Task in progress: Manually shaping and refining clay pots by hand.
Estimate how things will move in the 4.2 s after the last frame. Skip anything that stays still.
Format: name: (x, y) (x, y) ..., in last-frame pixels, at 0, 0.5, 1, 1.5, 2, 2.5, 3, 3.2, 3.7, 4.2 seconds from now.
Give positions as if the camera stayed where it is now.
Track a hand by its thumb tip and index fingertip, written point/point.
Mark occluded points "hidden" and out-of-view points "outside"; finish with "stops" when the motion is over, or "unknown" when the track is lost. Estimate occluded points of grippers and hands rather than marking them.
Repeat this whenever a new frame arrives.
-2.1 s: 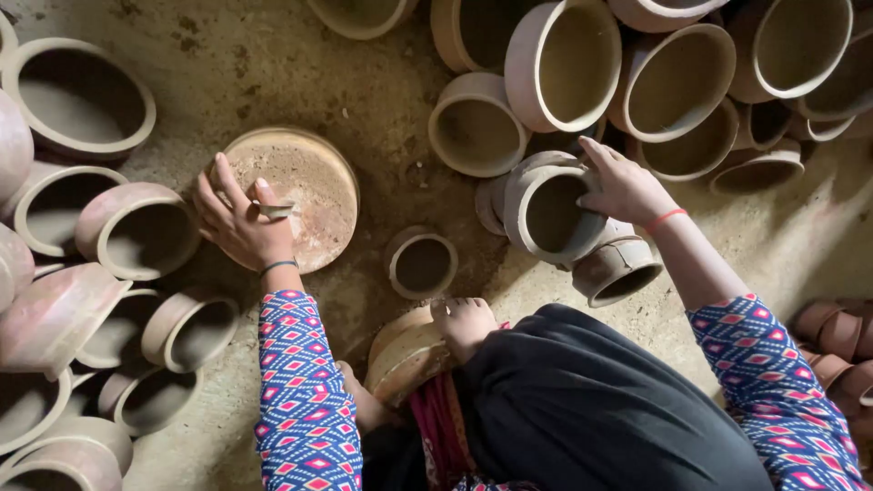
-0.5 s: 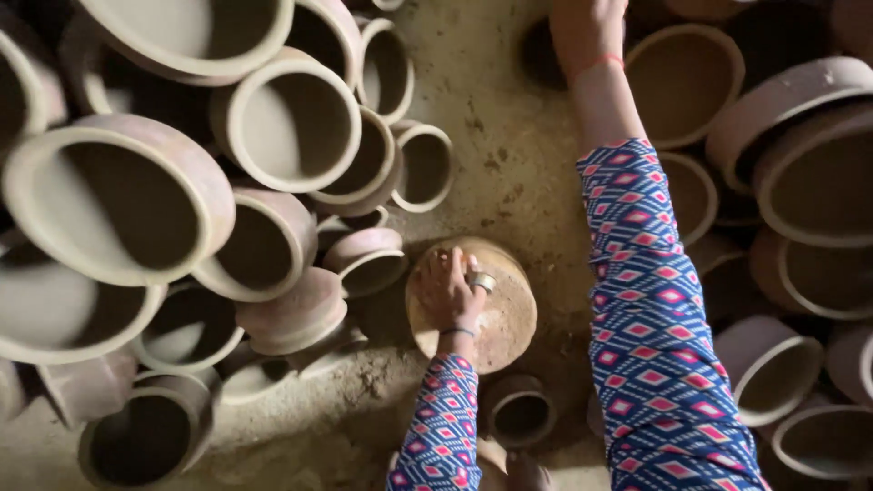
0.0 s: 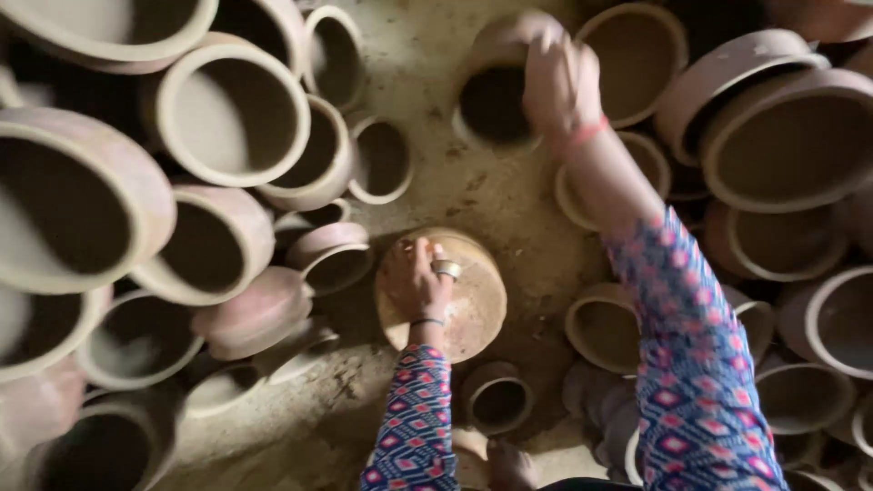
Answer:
metal ring scraper: (446, 269) (443, 267) (444, 260) (433, 274) (457, 467) (435, 438) outside outside outside outside
small clay pot with seam mark: (496, 400) (496, 400) (496, 400) (496, 400) (510, 400) outside outside outside outside outside
small clay pot with rough rim: (505, 85) (582, 308) (577, 309) (633, 372) stops
left hand: (437, 246)/(427, 246) (435, 244)/(425, 249) (438, 239)/(427, 242) (429, 265)/(415, 265) (460, 461)/(480, 437) (458, 429)/(480, 414) (455, 475)/(473, 439) outside/(481, 466) outside outside
right hand: (542, 66)/(543, 45) (591, 294)/(585, 258) (578, 272)/(575, 251) (555, 454)/(554, 442) (529, 417)/(526, 416) outside/(550, 469) outside outside outside outside

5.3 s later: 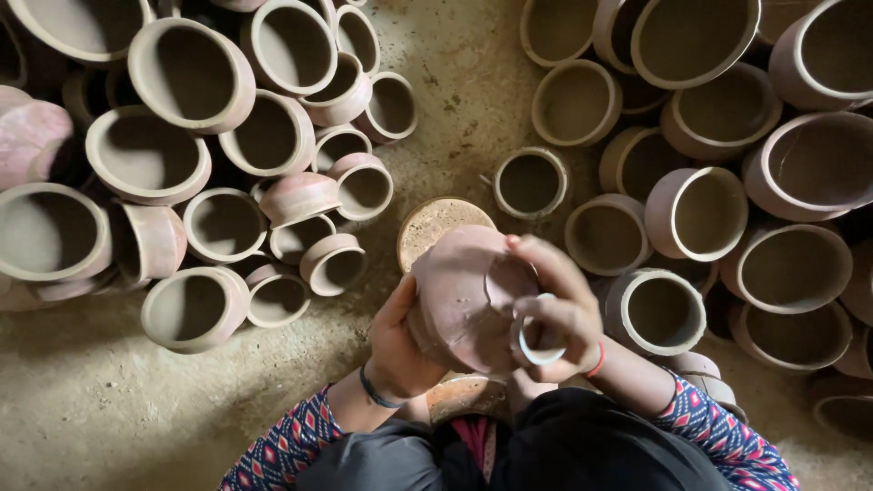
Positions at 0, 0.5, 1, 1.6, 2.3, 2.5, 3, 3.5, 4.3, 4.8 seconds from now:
metal ring scraper: (540, 338) (549, 316) (522, 235) (567, 346) (536, 248) (543, 342) (574, 340) (536, 235) (568, 340) (507, 251)
small clay pot with seam mark: (473, 300) (483, 327) (474, 301) (472, 330) (470, 303) (457, 308) (478, 323) (459, 315) (483, 312) (482, 326)
left hand: (411, 271)/(473, 255) (512, 412)/(516, 405) (451, 360)/(480, 334) (486, 427)/(516, 394) (429, 346)/(480, 277) (387, 292)/(446, 271) (501, 430)/(534, 354) (442, 373)/(484, 330) (533, 407)/(544, 313) (475, 401)/(497, 359)
right hand: (517, 337)/(521, 287) (540, 355)/(534, 297) (523, 241)/(505, 205) (559, 372)/(558, 304) (550, 257)/(523, 209) (525, 358)/(530, 287) (565, 370)/(566, 310) (553, 246)/(516, 211) (578, 378)/(547, 299) (529, 235)/(482, 245)

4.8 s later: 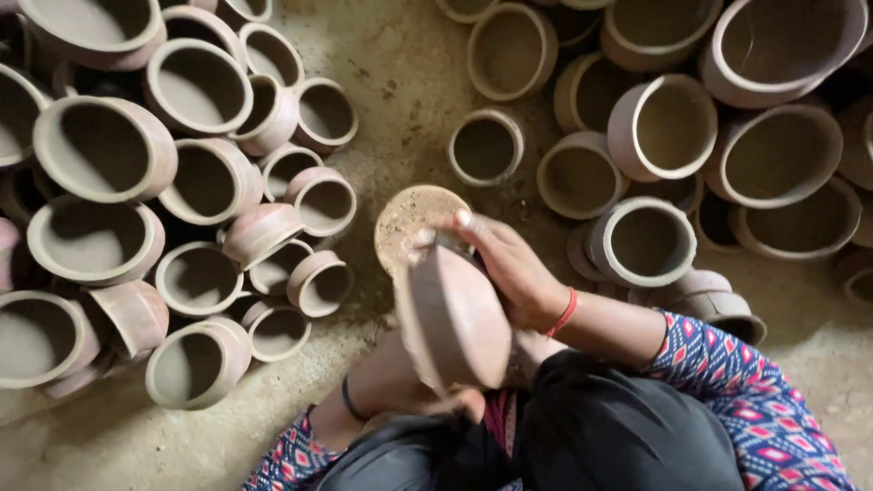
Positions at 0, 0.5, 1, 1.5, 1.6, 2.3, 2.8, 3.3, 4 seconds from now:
metal ring scraper: (447, 240) (509, 210) (468, 342) (493, 353) (489, 301) (453, 317) (459, 341) (480, 296) (460, 325)
small clay pot with seam mark: (453, 319) (422, 290) (421, 289) (408, 287) (418, 290) (403, 292) (393, 281) (397, 280) (406, 284)
left hand: (463, 396)/(475, 349) (349, 282)/(387, 261) (360, 290)/(396, 263) (376, 351)/(404, 289) (377, 368)/(396, 299) (322, 295)/(366, 261) (309, 294)/(346, 258) (322, 289)/(353, 259) (354, 311)/(344, 272)
right hand: (462, 218)/(423, 240) (538, 182)/(478, 203) (455, 385)/(447, 307) (508, 415)/(508, 299) (525, 401)/(492, 249) (446, 353)/(452, 266) (442, 380)/(442, 295) (502, 322)/(471, 263) (458, 312)/(444, 283)

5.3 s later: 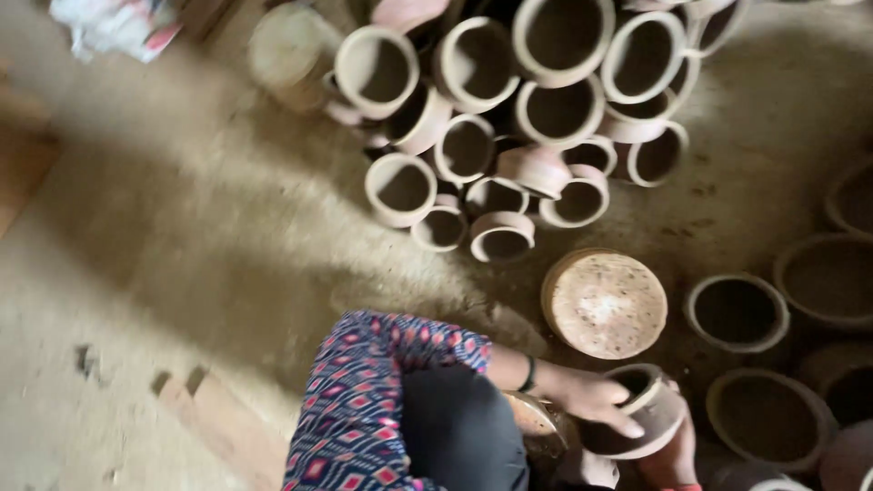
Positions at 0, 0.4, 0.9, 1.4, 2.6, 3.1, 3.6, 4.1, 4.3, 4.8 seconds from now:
metal ring scraper: hidden hidden (760, 360) (694, 415) (668, 388) (671, 392) (754, 438) (711, 403) (698, 423) (687, 416)
small clay pot with seam mark: (633, 411) (633, 383) (689, 392) (719, 380) (687, 382) (662, 363) (643, 332) (634, 328) (646, 359) (627, 381)
left hand: (639, 440)/(637, 430) (616, 380)/(637, 371) (636, 382)/(636, 404) (672, 359)/(698, 404) (644, 359)/(637, 409) (644, 444)/(679, 384) (637, 388)/(653, 339) (632, 386)/(650, 340) (630, 394)/(654, 352) (583, 399)/(588, 376)
right hand: (658, 341)/(638, 341) (635, 455)/(686, 417) (787, 378)/(760, 352) (655, 416)/(736, 386) (623, 387)/(689, 348) (638, 419)/(676, 351) (714, 435)/(755, 378) (693, 425)/(722, 370) (676, 414)/(724, 369) (665, 419)/(712, 378)

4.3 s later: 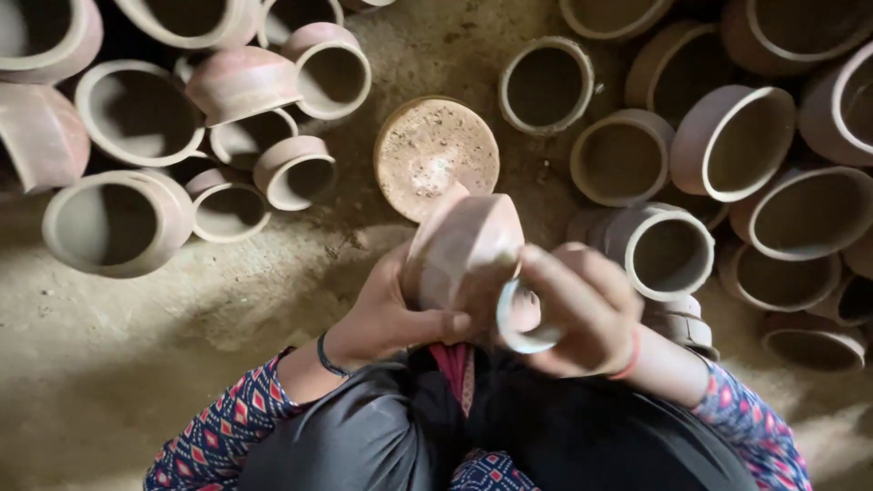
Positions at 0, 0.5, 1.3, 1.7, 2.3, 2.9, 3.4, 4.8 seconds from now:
metal ring scraper: (528, 316) (519, 305) (550, 334) (548, 289) (510, 171) (524, 315) (515, 185) (484, 306)
small clay pot with seam mark: (461, 259) (472, 265) (502, 280) (507, 274) (512, 262) (478, 239) (505, 261) (495, 283)
left hand: (458, 320)/(470, 236) (437, 324)/(439, 279) (469, 286)/(500, 254) (462, 270)/(487, 235) (514, 340)/(512, 318) (424, 212)/(462, 193) (495, 304)/(485, 297) (463, 248)/(502, 277)
right hand: (509, 309)/(525, 243) (507, 309)/(520, 259) (507, 342)/(561, 285) (494, 322)/(552, 244) (546, 164)/(522, 145) (495, 332)/(529, 271) (544, 186)/(516, 189) (458, 332)/(477, 263)

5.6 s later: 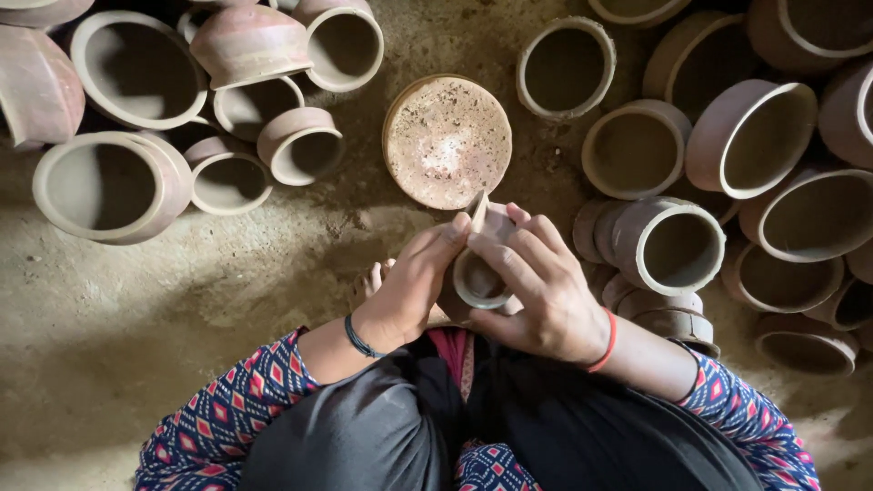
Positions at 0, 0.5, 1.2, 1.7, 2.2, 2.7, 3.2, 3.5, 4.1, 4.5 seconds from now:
metal ring scraper: (483, 278) (487, 284) (494, 288) (551, 278) (493, 259) (530, 324) (537, 193) (524, 298) (518, 206) (578, 151)
small clay pot with seam mark: (488, 256) (476, 248) (482, 256) (458, 249) (485, 264) (484, 243) (496, 248) (466, 222) (497, 246) (500, 218)
left hand: (453, 224)/(485, 237) (441, 225)/(473, 213) (437, 211)/(481, 202) (393, 201)/(433, 198) (441, 219)/(481, 219) (408, 198)/(451, 189) (465, 251)/(460, 218) (396, 189)/(437, 181) (465, 232)/(494, 216) (443, 212)/(463, 217)
right hand: (474, 314)/(475, 236) (485, 311)/(479, 239) (482, 328)/(485, 244) (537, 288)/(548, 235) (469, 292)/(492, 224) (514, 306)/(535, 275) (516, 216)/(529, 167) (512, 304)/(525, 275) (518, 216)/(528, 160) (557, 179)/(568, 118)

